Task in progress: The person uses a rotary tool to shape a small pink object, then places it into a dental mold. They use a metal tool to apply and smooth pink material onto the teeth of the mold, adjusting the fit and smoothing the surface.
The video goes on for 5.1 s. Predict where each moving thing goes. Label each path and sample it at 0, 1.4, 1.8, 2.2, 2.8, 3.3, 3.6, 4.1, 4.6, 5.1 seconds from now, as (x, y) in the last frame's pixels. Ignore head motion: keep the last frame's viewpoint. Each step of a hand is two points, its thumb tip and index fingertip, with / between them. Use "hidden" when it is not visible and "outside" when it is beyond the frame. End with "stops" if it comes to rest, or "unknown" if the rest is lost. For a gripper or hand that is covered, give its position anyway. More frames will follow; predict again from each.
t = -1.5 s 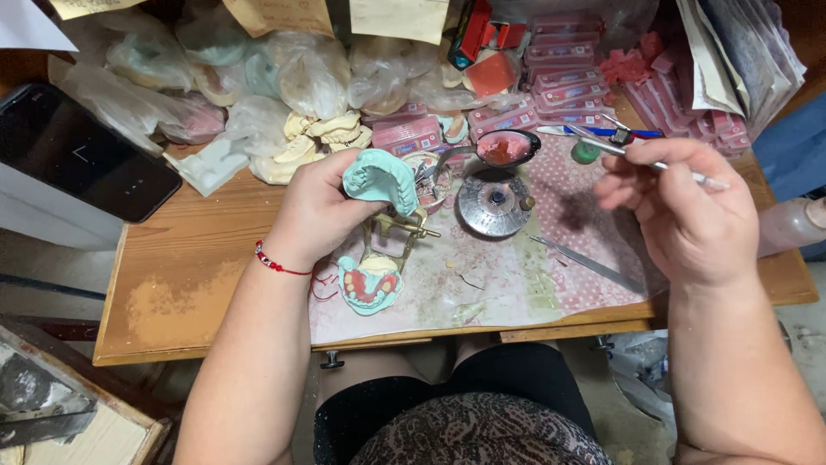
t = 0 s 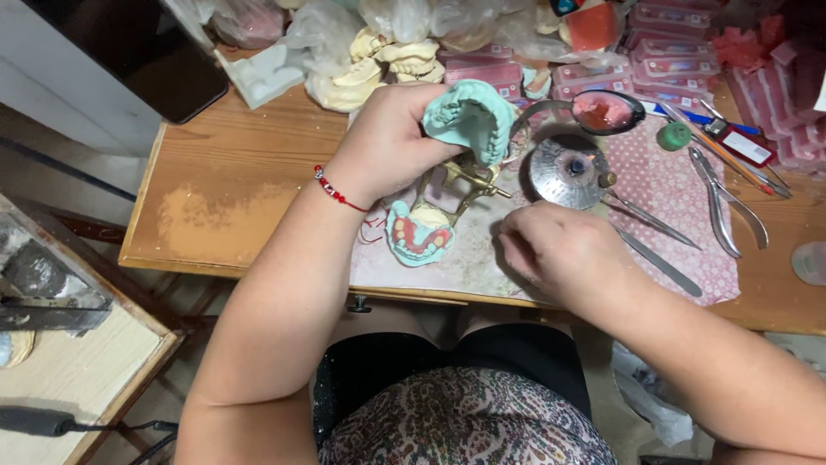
left hand: (465, 144)/(461, 135) (476, 138)/(449, 132) stops
right hand: (504, 236)/(509, 231) (441, 243)/(427, 231) (453, 238)/(439, 224) (446, 240)/(433, 231) (454, 238)/(434, 234) (459, 241)/(437, 237) (455, 238)/(437, 235) (446, 237)/(439, 231) (447, 233)/(439, 236) (448, 232)/(435, 236)

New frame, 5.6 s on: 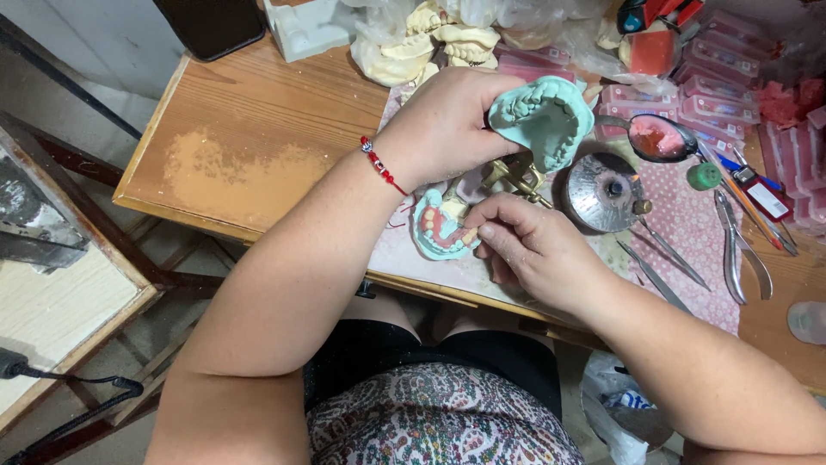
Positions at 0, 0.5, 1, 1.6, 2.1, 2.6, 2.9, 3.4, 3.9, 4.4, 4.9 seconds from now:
brass articulator with teal dental casts: (498, 172) (499, 172) (499, 172) (497, 173) (496, 177) (490, 186) (490, 170) (496, 225) (493, 225) (496, 225) (502, 213)
left hand: (533, 139)/(507, 130) (528, 137)/(501, 128) (533, 139)/(505, 129) (531, 139)/(503, 131) (520, 157)/(512, 128) (549, 150)/(537, 113) (529, 82)/(534, 54) (463, 257)/(504, 175) (461, 258)/(494, 186) (464, 255)/(498, 188) (513, 289)/(515, 162)
right hand: (481, 226)/(468, 233) (479, 227)/(466, 232) (479, 228)/(464, 235) (473, 232)/(460, 237) (476, 244)/(460, 216) (461, 268)/(473, 220) (463, 273)/(472, 217) (483, 301)/(506, 243) (479, 293)/(506, 239) (481, 288)/(513, 237) (498, 278)/(525, 227)

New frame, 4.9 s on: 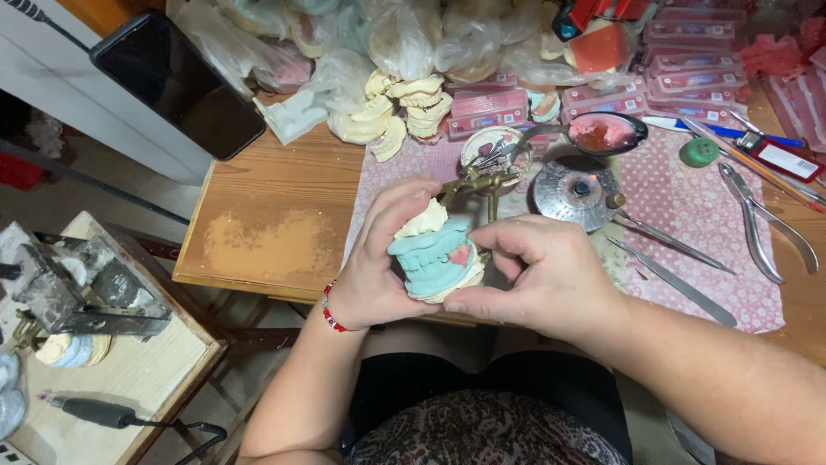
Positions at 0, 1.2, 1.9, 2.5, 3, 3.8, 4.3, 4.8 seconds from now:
brass articulator with teal dental casts: (440, 240) (436, 254) (431, 216) (437, 210) (430, 203) (435, 205) stops
left hand: (470, 307)/(428, 196) (469, 311)/(423, 221) (418, 182)/(411, 126) (442, 194)/(393, 123) (467, 297)/(438, 239) (464, 281)/(439, 248) stops
right hand: (452, 299)/(470, 248) (443, 311)/(463, 255) (457, 281)/(457, 231) (467, 284)/(462, 230) (486, 274)/(466, 232) (478, 287)/(459, 245) (487, 289)/(456, 245) (493, 289)/(455, 245)

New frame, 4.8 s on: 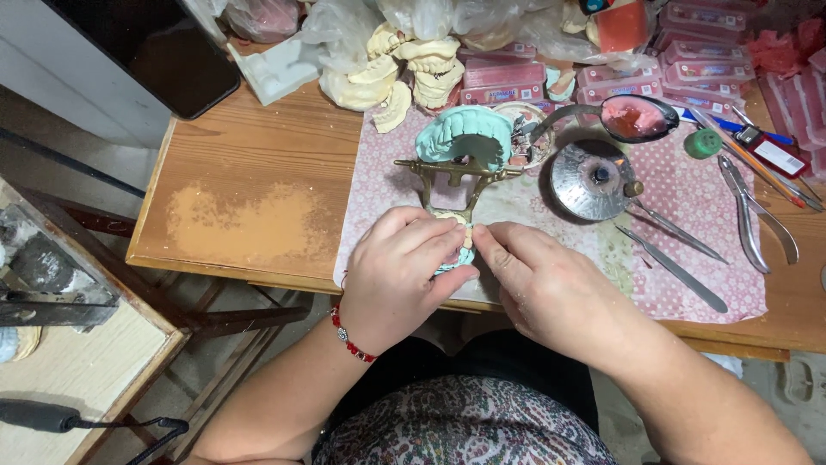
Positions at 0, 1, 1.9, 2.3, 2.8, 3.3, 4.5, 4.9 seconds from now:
brass articulator with teal dental casts: (456, 187) (455, 188) (449, 210) (465, 240) (475, 253) (470, 258) (201, 274) outside
left hand: (481, 267)/(462, 235) (480, 267)/(460, 235) (479, 165)/(471, 140) (470, 283)/(451, 206) (483, 359)/(471, 207) (476, 299)/(463, 216) (298, 292)/(101, 232) (123, 444)/outside
right hand: (508, 278)/(473, 231) (499, 284)/(474, 230) (441, 291)/(463, 228) (453, 303)/(492, 243) (459, 312)/(505, 254) (456, 323)/(500, 258) (476, 262)/(473, 215) (273, 281)/(334, 177)

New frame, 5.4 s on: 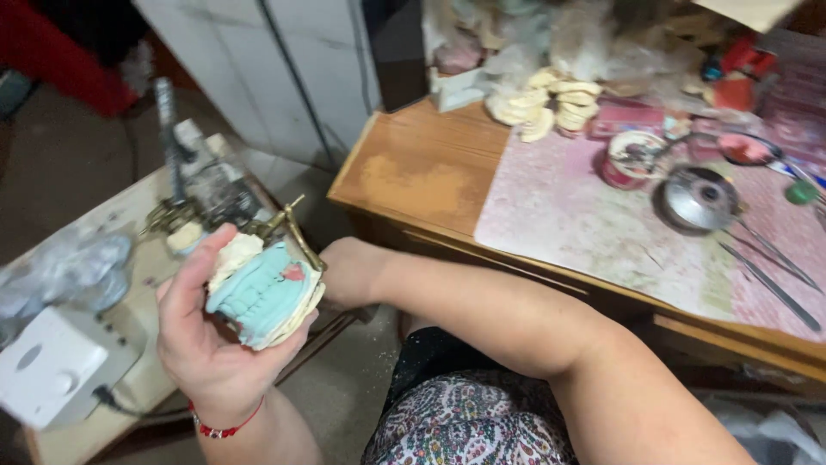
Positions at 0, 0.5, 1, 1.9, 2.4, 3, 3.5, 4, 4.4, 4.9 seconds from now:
brass articulator with teal dental casts: (265, 282) (527, 217) (640, 237) (620, 205) (617, 202) (607, 215) (608, 211) (613, 204) stops
metal wax spatula: (777, 256) (777, 256) (777, 256) (765, 257) (774, 263) (796, 224) (790, 225) (796, 221) stops
left hand: (318, 308)/(202, 254) (535, 259)/(519, 193) (642, 279)/(650, 198) (615, 257)/(612, 171) (618, 259)/(606, 165) (602, 278)/(606, 185) (609, 248)/(591, 185) (607, 210)/(588, 183) stops
right hand: (302, 269)/(295, 249) (612, 233)/(621, 252) (632, 300)/(656, 221) (769, 270)/(781, 264) (750, 261)/(769, 246) (793, 217)/(756, 206) (788, 220)/(758, 209) (801, 216)/(765, 210) (807, 216)/(787, 214) (806, 217)/(783, 213)

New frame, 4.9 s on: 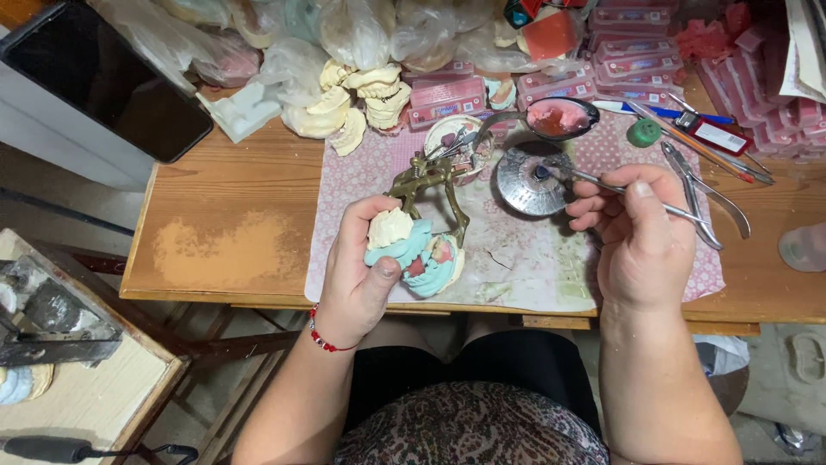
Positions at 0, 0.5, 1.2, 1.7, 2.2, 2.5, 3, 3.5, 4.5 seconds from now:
metal wax spatula: (626, 194) (624, 193) (624, 193) (623, 194) (624, 195) (625, 195) (626, 218) (522, 275) (526, 280)
right hand: (633, 185)/(614, 181) (632, 184)/(611, 181) (632, 185)/(613, 184) (631, 185)/(612, 184) (631, 186)/(612, 185) (633, 186)/(613, 186) (627, 203)/(606, 202) (541, 285)/(511, 274) (541, 285)/(511, 276)

